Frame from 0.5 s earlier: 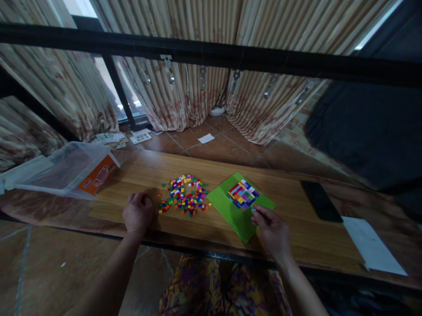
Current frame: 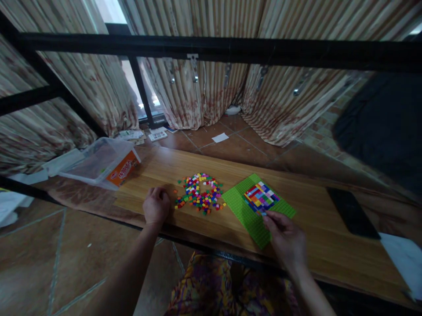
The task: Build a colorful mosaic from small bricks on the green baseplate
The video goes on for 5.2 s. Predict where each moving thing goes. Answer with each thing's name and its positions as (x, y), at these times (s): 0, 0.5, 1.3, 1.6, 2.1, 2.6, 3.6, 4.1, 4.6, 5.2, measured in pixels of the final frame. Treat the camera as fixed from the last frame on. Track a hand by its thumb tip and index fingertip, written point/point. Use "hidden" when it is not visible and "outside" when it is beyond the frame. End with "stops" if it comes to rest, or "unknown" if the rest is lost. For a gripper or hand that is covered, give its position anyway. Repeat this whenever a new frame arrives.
light blue brick: (264, 214) (264, 206) (263, 205) (265, 207) hidden hidden hidden hidden hidden hidden
right hand: (266, 217)/(265, 213) (266, 206)/(264, 205) (266, 210)/(262, 208) (267, 212)/(264, 206) (277, 209)/(273, 206) (202, 215)/(196, 214) (182, 206)/(179, 207) (184, 205)/(182, 207) (183, 212)/(180, 214) (235, 230)/(233, 225)

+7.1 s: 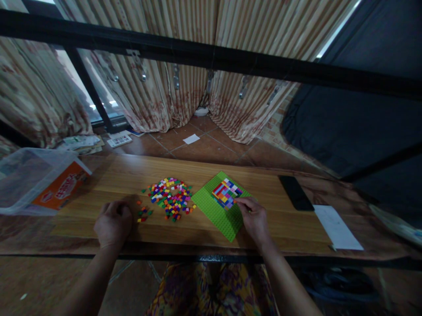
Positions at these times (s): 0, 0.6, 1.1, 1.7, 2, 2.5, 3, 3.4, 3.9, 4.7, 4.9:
right hand: (239, 203)/(234, 202) (241, 202)/(234, 200) (234, 204)/(235, 201) (235, 204)/(236, 201) (235, 203)/(236, 199) (238, 201)/(238, 199) (237, 199)/(239, 200) (236, 199)/(238, 200) (237, 208)/(239, 209) (185, 202)/(179, 202) (181, 197)/(174, 198)

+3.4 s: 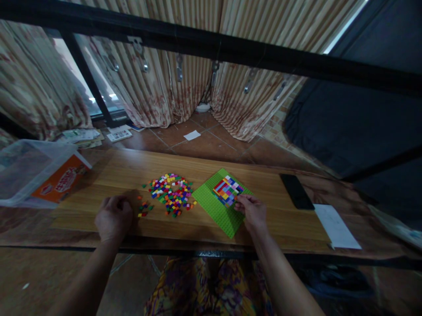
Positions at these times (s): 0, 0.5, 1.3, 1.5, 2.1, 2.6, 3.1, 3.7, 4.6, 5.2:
red brick: hidden hidden hidden hidden hidden hidden (222, 221) (235, 203) (234, 201) (232, 198)
right hand: (237, 196)/(239, 197) (238, 206)/(240, 206) (186, 198)/(179, 198) (181, 193)/(175, 194) (181, 196)/(179, 198) (183, 196)/(177, 196) (222, 223)/(222, 217) (237, 205)/(237, 202) (233, 200)/(232, 203) (232, 198)/(232, 207)

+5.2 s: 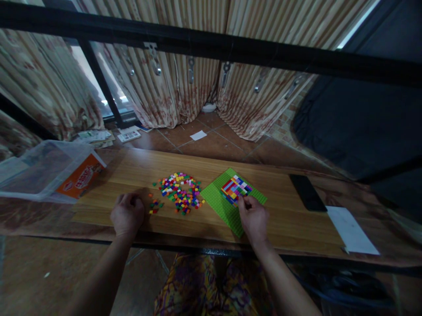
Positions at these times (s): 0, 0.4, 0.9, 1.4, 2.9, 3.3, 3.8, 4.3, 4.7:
red brick: hidden hidden hidden hidden (197, 213) (214, 229) (237, 200) (236, 199) hidden
left hand: (137, 199)/(139, 197) (137, 199)/(140, 197) (137, 200)/(140, 198) (136, 200)/(141, 198) (198, 221)/(199, 216) (216, 233)/(216, 235) (197, 220)/(197, 218) (181, 214)/(181, 213) (181, 211)/(182, 209)
right hand: (240, 197)/(240, 206) (241, 200)/(240, 208) (199, 217)/(197, 221) (191, 196)/(187, 198) (199, 214)/(198, 212) (216, 230)/(215, 232) (240, 203)/(237, 203) (238, 199)/(236, 200) (238, 201)/(234, 200)

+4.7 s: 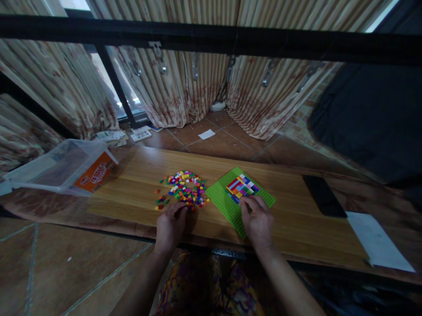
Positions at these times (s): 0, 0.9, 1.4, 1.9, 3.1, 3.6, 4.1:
red brick: hidden hidden (226, 224) (234, 225) (243, 200) stops
left hand: (186, 208)/(187, 206) (200, 206)/(200, 207) (225, 223)/(228, 224) (230, 228)/(234, 214) (216, 225)/(221, 220) (161, 210)/(160, 202) (164, 211)/(166, 196)
right hand: (243, 201)/(239, 200) (254, 221)/(250, 216) (232, 230)/(224, 221) (238, 229)/(233, 226) (246, 205)/(241, 201) (242, 216)/(237, 210) (207, 205)/(202, 197)

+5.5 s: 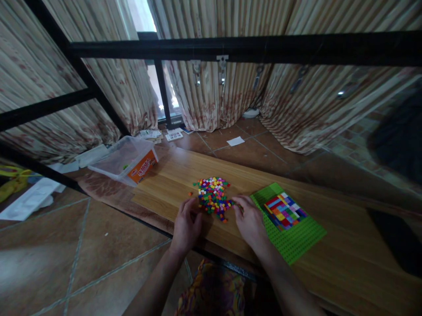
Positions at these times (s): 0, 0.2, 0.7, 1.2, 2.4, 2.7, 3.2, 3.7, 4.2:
purple brick: hidden hidden (233, 205) (276, 241) (293, 221) (293, 221) (293, 223) (293, 223) hidden
left hand: (201, 213)/(199, 199) (218, 224)/(207, 201) (219, 215)/(209, 196) (190, 192)/(183, 183) (183, 186)/(181, 184) stops
right hand: (237, 205)/(230, 199) (242, 213)/(235, 206) (235, 206)/(232, 208) (279, 243)/(273, 237) (299, 225)/(289, 221) (298, 224)/(294, 220) (298, 227)/(290, 224) (296, 226)/(289, 224) (297, 236)/(291, 230)

